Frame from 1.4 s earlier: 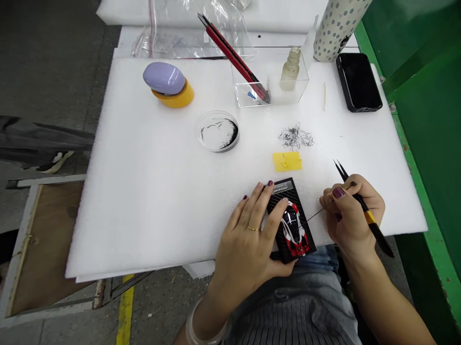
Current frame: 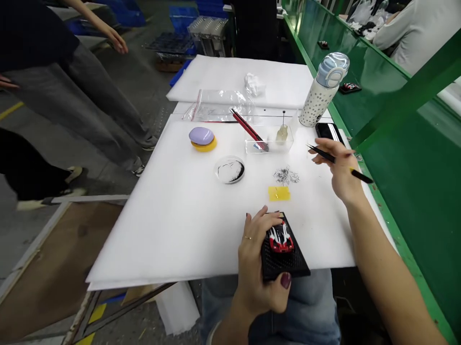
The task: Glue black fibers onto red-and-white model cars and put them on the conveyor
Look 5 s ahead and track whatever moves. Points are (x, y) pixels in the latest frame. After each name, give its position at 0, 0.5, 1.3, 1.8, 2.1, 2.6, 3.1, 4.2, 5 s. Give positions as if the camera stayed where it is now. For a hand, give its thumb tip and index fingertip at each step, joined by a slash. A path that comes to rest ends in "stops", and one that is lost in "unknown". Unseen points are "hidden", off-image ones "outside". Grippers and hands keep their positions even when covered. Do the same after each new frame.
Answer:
black tweezers with yellow band: (341, 165) (317, 158) (326, 189) (322, 201) (322, 201) (313, 193) (311, 195) (324, 225) (314, 195)
left hand: (287, 263)/(283, 224) (268, 230)/(282, 231) (275, 231)/(281, 225) (279, 235)/(281, 226) (279, 233)/(282, 225) (262, 226)/(269, 221) (258, 231)/(259, 244) (261, 230)/(259, 249) (261, 231)/(257, 250)
right hand: (344, 147)/(314, 142) (292, 165)/(302, 169) (297, 189)/(311, 199) (292, 203)/(308, 210) (292, 204)/(310, 212) (283, 192)/(295, 200) (283, 194)/(295, 201) (306, 226)/(312, 233) (285, 191)/(296, 200)

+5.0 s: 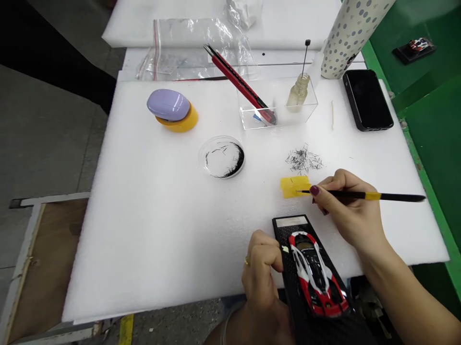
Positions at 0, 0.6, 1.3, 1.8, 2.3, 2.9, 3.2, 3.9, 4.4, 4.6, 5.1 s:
black tweezers with yellow band: (362, 196) (339, 200) (383, 251) (380, 252) (378, 254) (382, 255) (382, 256) (383, 253) hidden hidden hidden
left hand: (283, 255)/(280, 282) (280, 256)/(280, 282) (285, 253)/(281, 280) (285, 249)/(281, 280) (285, 248)/(282, 281) (285, 246)/(284, 280) (286, 247)/(282, 279) (286, 248)/(282, 281) (294, 255)/(280, 279) (288, 253)/(280, 280) (282, 254)/(280, 279)
right hand: (312, 187)/(329, 200) (305, 189)/(323, 199) (356, 245)/(368, 257) (355, 250)/(366, 260) (350, 251)/(362, 264) (350, 254)/(363, 265) (351, 253)/(364, 262) (353, 253)/(363, 258) (351, 252)/(365, 263) (349, 252)/(363, 264) (351, 256)/(366, 265)

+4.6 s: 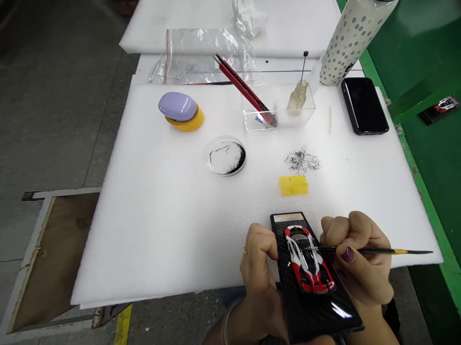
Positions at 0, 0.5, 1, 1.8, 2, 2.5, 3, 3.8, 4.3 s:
red-and-white model car on black base: (310, 265) (310, 265) (342, 270) (343, 267) (343, 266) (328, 271) (312, 266) stops
black tweezers with yellow band: (375, 250) (374, 248) hidden hidden hidden hidden (386, 219) (370, 226) (370, 226)
small white squeeze bottle: (315, 74) (315, 74) (315, 74) (315, 74) (315, 74) (315, 74) (315, 74) (329, 131) (342, 188)
left hand: (283, 245)/(275, 270) (278, 246)/(275, 270) outside/(318, 283) (419, 326)/(328, 281) (421, 330)/(329, 282) outside/(296, 259) outside/(289, 232) (284, 268)/(284, 238) (289, 264)/(272, 277)
right hand: (339, 245)/(353, 256) (341, 248)/(355, 257) (428, 270)/(393, 266) (411, 306)/(369, 278) (406, 304)/(379, 277) (391, 243)/(394, 214) (375, 199)/(361, 190) unknown

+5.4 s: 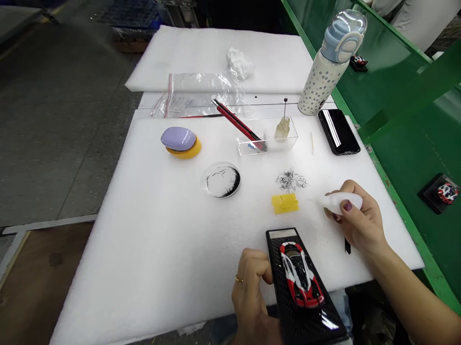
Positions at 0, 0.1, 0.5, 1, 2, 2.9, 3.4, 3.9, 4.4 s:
black tweezers with yellow band: (346, 240) (346, 240) (346, 240) (346, 240) (375, 255) (345, 220) (337, 222) (351, 236) (361, 278)
small white squeeze bottle: (341, 202) (342, 198) (311, 114) (297, 116) stops
left hand: (279, 275)/(267, 295) (281, 277)/(268, 296) (283, 280)/(271, 296) (281, 273)/(268, 296) outside/(274, 293) outside/(273, 293) outside/(273, 293) (310, 310)/(272, 294) (277, 272)/(272, 300)
right hand: (340, 203)/(342, 210) (339, 207)/(337, 202) (306, 119)/(309, 119) (340, 184)/(348, 174) (336, 254)/(339, 260) (301, 211)/(310, 217) (297, 209)/(306, 218) (316, 225)/(325, 231) (336, 269)/(343, 280)

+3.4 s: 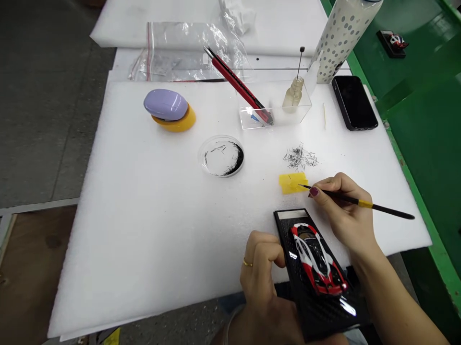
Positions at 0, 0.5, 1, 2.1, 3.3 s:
black tweezers with yellow band: (357, 201) (380, 215) (396, 261) (389, 261) (389, 262)
left hand: outside/(288, 274) (337, 294)/(286, 275) (290, 253)/(286, 281) (288, 247)/(282, 284) (286, 247)/(284, 283)
right hand: (310, 188)/(319, 197) (335, 204)/(344, 210) (360, 250)/(369, 262) (354, 254)/(360, 261) (350, 258)/(355, 264)

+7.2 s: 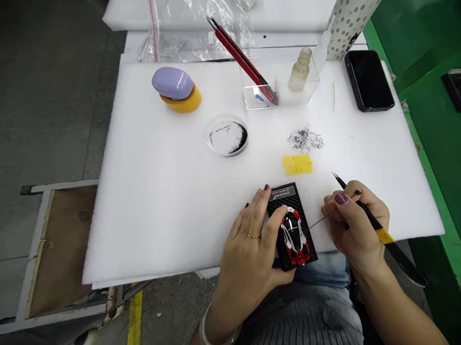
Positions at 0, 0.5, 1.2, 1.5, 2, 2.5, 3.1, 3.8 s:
red-and-white model car on black base: (292, 228) (308, 248) (310, 230) (308, 225) (307, 224) (309, 229) stops
black tweezers with yellow band: (377, 227) outside (376, 114) (361, 99) (361, 106) (385, 141) (390, 162) (377, 146)
thin glue needle with black head: (323, 218) outside (317, 32) stops
left hand: (284, 252)/(285, 209) (321, 302)/(283, 217) (292, 238)/(282, 206) (284, 228)/(282, 205) (282, 230)/(281, 205) (280, 229)/(284, 204) (283, 228)/(283, 204) (287, 229)/(283, 206)
right hand: (331, 192)/(345, 215) outside (326, 120)/(329, 121) (324, 109)/(332, 118) (319, 117)/(331, 123) (337, 143)/(350, 154) (336, 159)/(351, 171) (325, 157)/(346, 162)

